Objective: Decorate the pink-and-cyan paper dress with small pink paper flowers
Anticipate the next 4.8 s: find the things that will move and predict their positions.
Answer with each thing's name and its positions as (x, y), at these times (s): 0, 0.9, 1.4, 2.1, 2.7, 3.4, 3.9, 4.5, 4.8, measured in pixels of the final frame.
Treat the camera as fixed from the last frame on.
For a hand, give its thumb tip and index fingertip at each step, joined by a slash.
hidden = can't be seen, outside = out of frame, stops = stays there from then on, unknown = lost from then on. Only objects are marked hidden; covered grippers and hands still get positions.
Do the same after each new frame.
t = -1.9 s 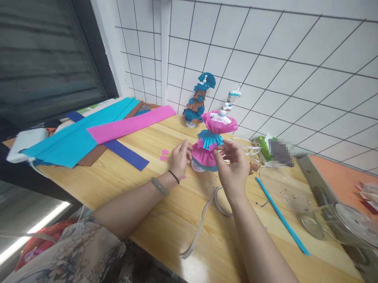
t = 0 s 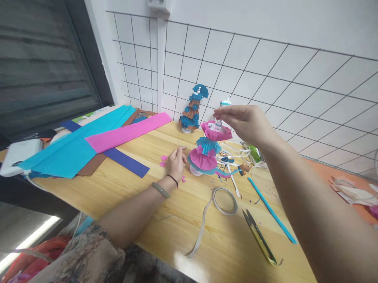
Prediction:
left hand: (181, 148)/(186, 149) (179, 146)/(184, 148) (180, 147)/(184, 149) (184, 144)/(187, 151) (211, 168)/(207, 182) (210, 164)/(216, 166) (210, 162)/(212, 169) (208, 161)/(213, 166) (208, 160)/(212, 165)
right hand: (220, 118)/(217, 115) (225, 120)/(226, 109) (227, 119)/(227, 110) (230, 118)/(229, 110) (230, 118)/(228, 112) (251, 123)/(253, 115) (220, 150)/(220, 157) (218, 152)/(217, 152) (216, 151)/(217, 152)

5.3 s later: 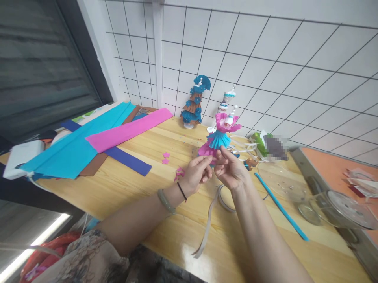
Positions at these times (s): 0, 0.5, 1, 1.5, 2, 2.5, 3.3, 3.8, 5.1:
left hand: (212, 156)/(216, 161) (213, 157)/(218, 155) (217, 152)/(217, 156) (218, 152)/(216, 154) (219, 155)/(218, 157) (208, 149)/(207, 158) (175, 142)/(172, 144) (164, 149)/(164, 147) (215, 228)/(200, 214)
right hand: (221, 148)/(222, 150) (221, 148)/(223, 154) (222, 147)/(222, 154) (224, 148)/(227, 154) (221, 149)/(224, 155) (222, 160)/(229, 167) (228, 170)/(226, 160) (208, 176)/(207, 183) (221, 202)/(211, 202)

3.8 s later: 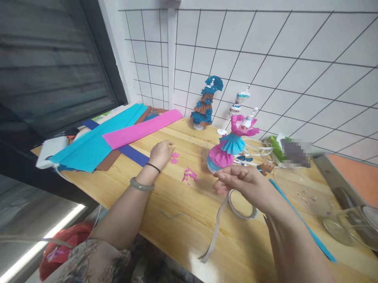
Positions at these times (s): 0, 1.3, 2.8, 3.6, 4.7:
thin white tape roll with a loose strip: (243, 204) (242, 200) (246, 199) (249, 192) (248, 185)
left hand: (174, 148)/(173, 147) (224, 233)/(208, 217) (220, 212)/(210, 217) (220, 200)/(213, 204) (219, 202)/(220, 205)
right hand: (218, 178)/(217, 185) (231, 206)/(220, 206) (227, 203)/(217, 201) (247, 204)/(244, 207) (226, 202)/(225, 206)

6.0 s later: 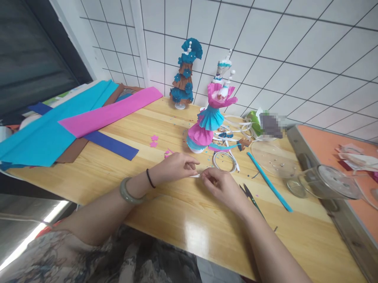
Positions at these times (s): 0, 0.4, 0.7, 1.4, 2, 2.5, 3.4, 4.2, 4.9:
yellow-and-black thread snips: (255, 204) (255, 204) (255, 204) (255, 204) (255, 204) (244, 206) (208, 185) (209, 185) (221, 198)
left hand: (198, 175)/(201, 166) (197, 179)/(200, 173) (198, 182)/(203, 176) (201, 183)/(204, 180) (200, 181)/(203, 175) (202, 181)/(205, 174) (202, 182)/(206, 176) (202, 183)/(206, 176) (198, 173)/(200, 161)
right hand: (205, 179)/(203, 183) (206, 180)/(202, 183) (207, 178)/(205, 182) (208, 179)/(209, 184) (235, 175)/(235, 180) (247, 206)/(242, 201) (207, 187)/(204, 187) (208, 186)/(205, 186) (222, 204)/(220, 194)

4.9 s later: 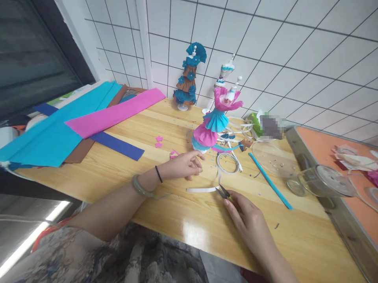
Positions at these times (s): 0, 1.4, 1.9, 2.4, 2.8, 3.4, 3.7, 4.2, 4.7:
yellow-and-black thread snips: (227, 197) (208, 203) (216, 203) (221, 204) stops
left hand: (204, 172)/(205, 161) (206, 187)/(213, 168) (205, 176)/(210, 169) (204, 174)/(210, 168) (205, 169)/(209, 164) (207, 169)/(205, 171) (202, 165)/(202, 171) (205, 162)/(207, 169) (205, 165)/(204, 172)
right hand: (226, 202)/(224, 193) (211, 215)/(208, 199) (215, 200)/(211, 191) (212, 169)/(213, 164) (211, 164)/(211, 165) (207, 169)/(206, 170) (203, 169)/(203, 168) (207, 164)/(206, 162) (212, 162)/(207, 164)

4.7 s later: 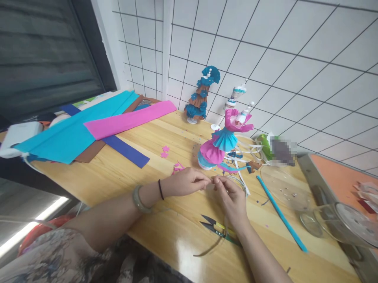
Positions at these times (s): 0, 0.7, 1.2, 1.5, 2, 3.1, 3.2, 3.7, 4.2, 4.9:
left hand: (210, 183)/(208, 191) (211, 179)/(213, 177) (210, 181)/(214, 180) (210, 183)/(215, 179) (210, 186)/(216, 186) (207, 167)/(211, 183) (207, 168)/(212, 185) (207, 167)/(212, 186) (207, 167)/(213, 182) (220, 159)/(223, 162)
right hand: (217, 181)/(212, 183) (215, 182)/(217, 179) (216, 182)/(215, 174) (213, 183)/(217, 172) (211, 184)/(216, 172) (210, 186)/(212, 178) (211, 185)/(212, 180) (216, 181)/(209, 183) (218, 180)/(213, 179) (235, 174)/(227, 169)

